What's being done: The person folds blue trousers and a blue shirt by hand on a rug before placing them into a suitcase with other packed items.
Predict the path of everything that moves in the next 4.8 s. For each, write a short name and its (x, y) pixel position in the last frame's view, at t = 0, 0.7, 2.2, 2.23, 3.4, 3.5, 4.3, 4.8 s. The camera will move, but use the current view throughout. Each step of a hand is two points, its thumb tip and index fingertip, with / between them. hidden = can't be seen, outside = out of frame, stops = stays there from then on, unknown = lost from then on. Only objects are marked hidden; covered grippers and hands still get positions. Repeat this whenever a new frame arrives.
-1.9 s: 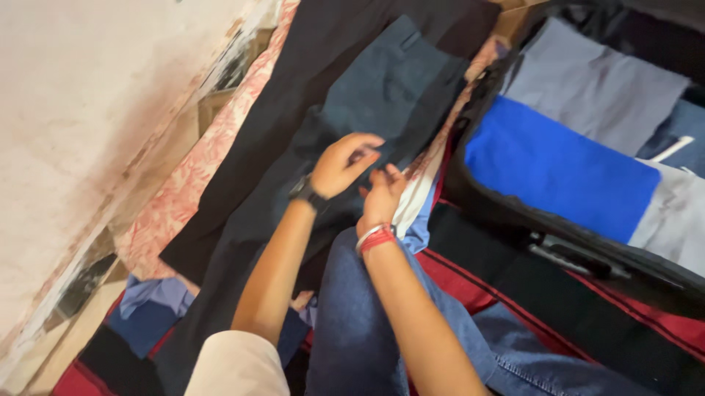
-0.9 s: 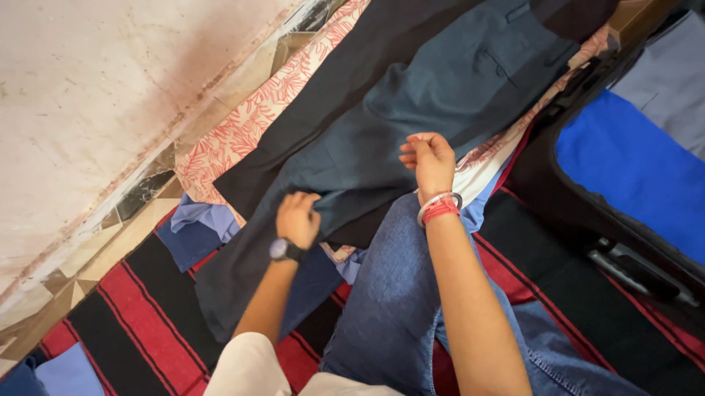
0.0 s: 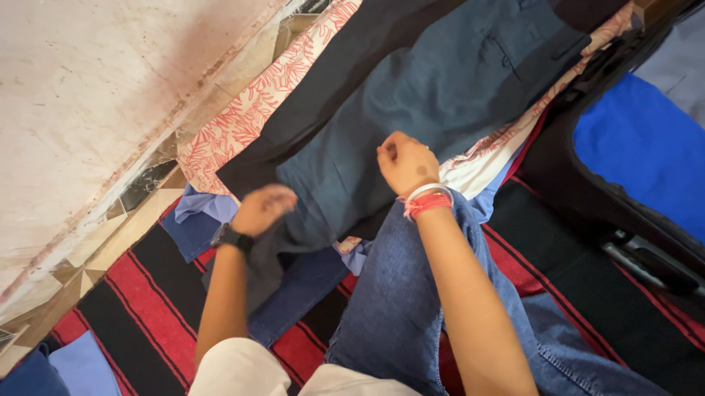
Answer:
dark teal-blue trousers: (374, 132) (381, 124) (364, 125) (364, 125) (460, 92) (466, 70) (440, 82) (447, 83)
left hand: (290, 204)/(292, 198) (294, 167)/(288, 165) (512, 116)/(500, 73) (508, 109)/(500, 71) (533, 43)/(549, 4) (446, 80)/(450, 38) (338, 175)/(324, 161) (328, 176)/(312, 188)
right hand: (380, 149)/(387, 151) (375, 155)/(383, 156) (480, 139)/(497, 131) (480, 140)/(497, 133) (472, 131)/(485, 126) (474, 132)/(487, 125) (485, 104)/(503, 86) (530, 80)/(538, 72)

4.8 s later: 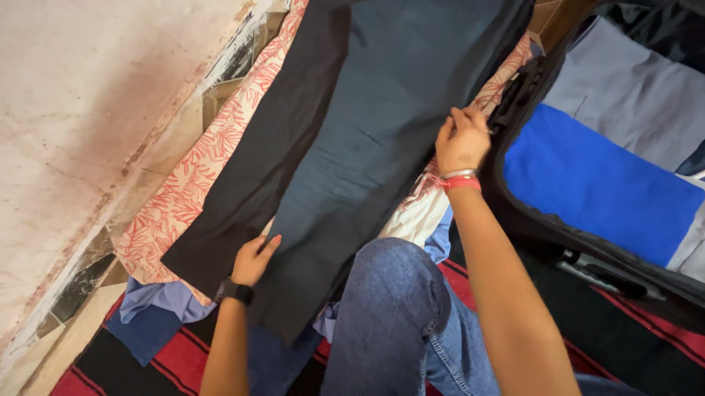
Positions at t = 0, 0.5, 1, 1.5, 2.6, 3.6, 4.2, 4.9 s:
dark teal-blue trousers: (374, 132) (359, 147) (362, 144) (358, 142) (357, 155) (343, 169) (330, 177) (330, 175)
left hand: (278, 240)/(264, 254) (259, 251)/(255, 263) (260, 282)/(252, 266) (243, 298)/(245, 285) (251, 311)/(242, 298) (208, 314)/(177, 301) (195, 332)/(171, 317) (202, 307)/(180, 302)
right hand: (449, 120)/(454, 111) (405, 174)/(424, 154) (329, 211)/(351, 188) (376, 178)/(393, 171) (375, 185)/(376, 185) (377, 188)/(389, 172) (367, 199)/(364, 199) (386, 177)/(402, 161)

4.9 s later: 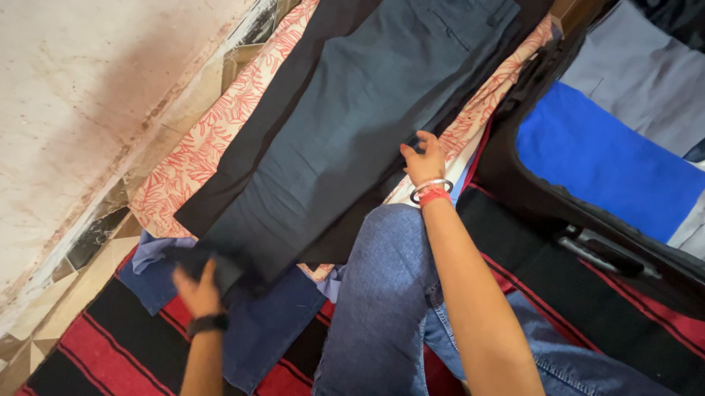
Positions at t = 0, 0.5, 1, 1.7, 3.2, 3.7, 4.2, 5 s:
dark teal-blue trousers: (347, 143) (347, 136) (353, 136) (350, 125) (374, 93) (379, 94) (389, 91) (384, 99)
left hand: (212, 264)/(190, 258) (253, 227)/(239, 216) (254, 226)/(238, 215) (251, 223)/(227, 215) (312, 221)/(293, 198) (322, 199)/(303, 180) (290, 174)/(276, 144) (271, 172)/(262, 173)
right hand: (402, 148)/(419, 134) (404, 132)/(410, 122) (403, 145)/(418, 136) (396, 132)/(421, 118) (361, 164)/(366, 154) (372, 144)/(365, 127) (361, 151)/(362, 131) (353, 159)/(361, 143)

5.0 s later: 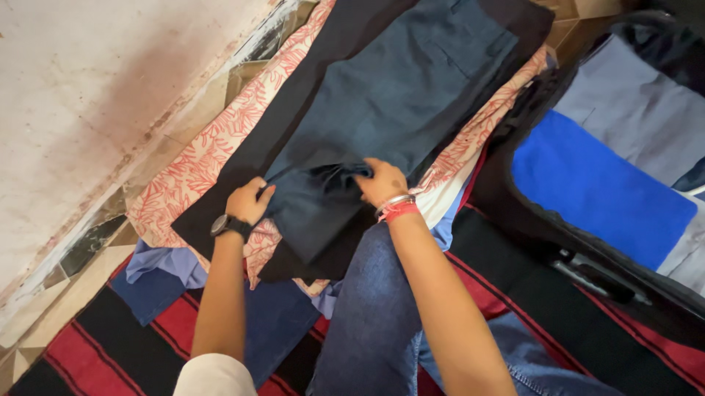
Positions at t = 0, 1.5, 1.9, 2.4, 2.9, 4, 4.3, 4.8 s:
dark teal-blue trousers: (386, 121) (369, 142) (361, 144) (363, 144) (361, 144) (368, 152) (363, 144) (364, 147)
left hand: (272, 189)/(263, 189) (291, 166)/(280, 159) (268, 201)/(261, 202) (267, 190)/(259, 188) (336, 221)/(335, 198) (341, 231)/(347, 203) (368, 200)/(384, 151) (416, 127)/(426, 98)
right hand: (355, 179)/(362, 163) (335, 205)/(352, 196) (339, 190)/(366, 170) (344, 191)/(374, 162) (364, 181)/(380, 172) (330, 282)/(334, 262) (332, 267)/(331, 259) (319, 250)/(323, 241)

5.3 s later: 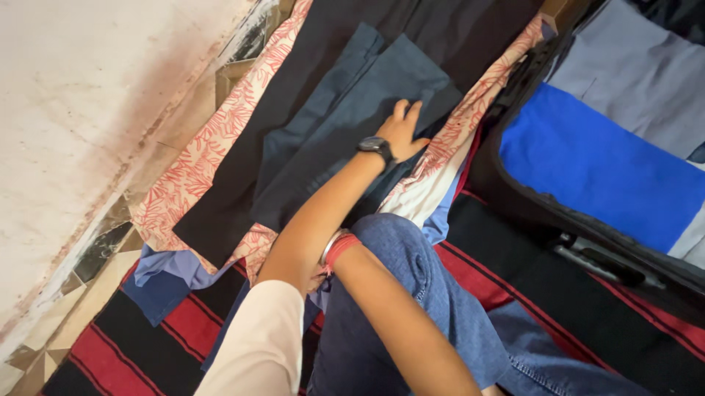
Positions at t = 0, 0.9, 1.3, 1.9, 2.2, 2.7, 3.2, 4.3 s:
left hand: (424, 140)/(419, 98) (278, 171)/(285, 153) (283, 159)/(275, 144) (283, 167)/(288, 140) (295, 167)/(307, 156) (310, 175)/(312, 173) (316, 192)/(318, 181) (300, 161)/(306, 161)
right hand: (304, 257)/(314, 246) (300, 261)/(315, 251) (304, 198)/(321, 190) (318, 161)/(304, 138) (313, 157)/(299, 143) (349, 126)/(338, 91) (385, 101)/(368, 80) (365, 142)/(392, 128)

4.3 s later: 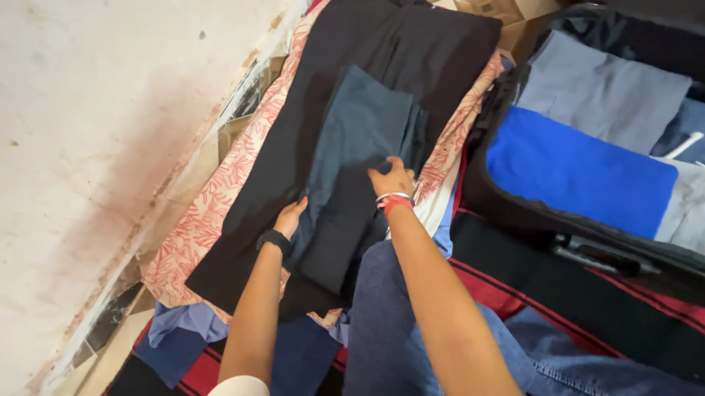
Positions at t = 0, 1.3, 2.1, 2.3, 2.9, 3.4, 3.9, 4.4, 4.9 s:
dark teal-blue trousers: (355, 178) (351, 170) (346, 171) (346, 165) (340, 176) (341, 172) (327, 181) (324, 185) (342, 170)
left hand: (305, 196)/(310, 196) (300, 197)/(302, 199) (278, 247)/(266, 242) (278, 248)/(269, 246) (238, 236)/(238, 233) (269, 260)/(287, 260) (263, 271)/(244, 251) (270, 251)/(228, 225) (293, 198)/(285, 186)
right hand: (369, 172)/(391, 157) (378, 172)/(402, 137) (327, 272)/(333, 262) (325, 274)/(329, 272) (315, 289)/(319, 277) (306, 275)/(309, 268) (292, 262)/(298, 241) (309, 293)/(302, 245) (311, 228)/(340, 210)

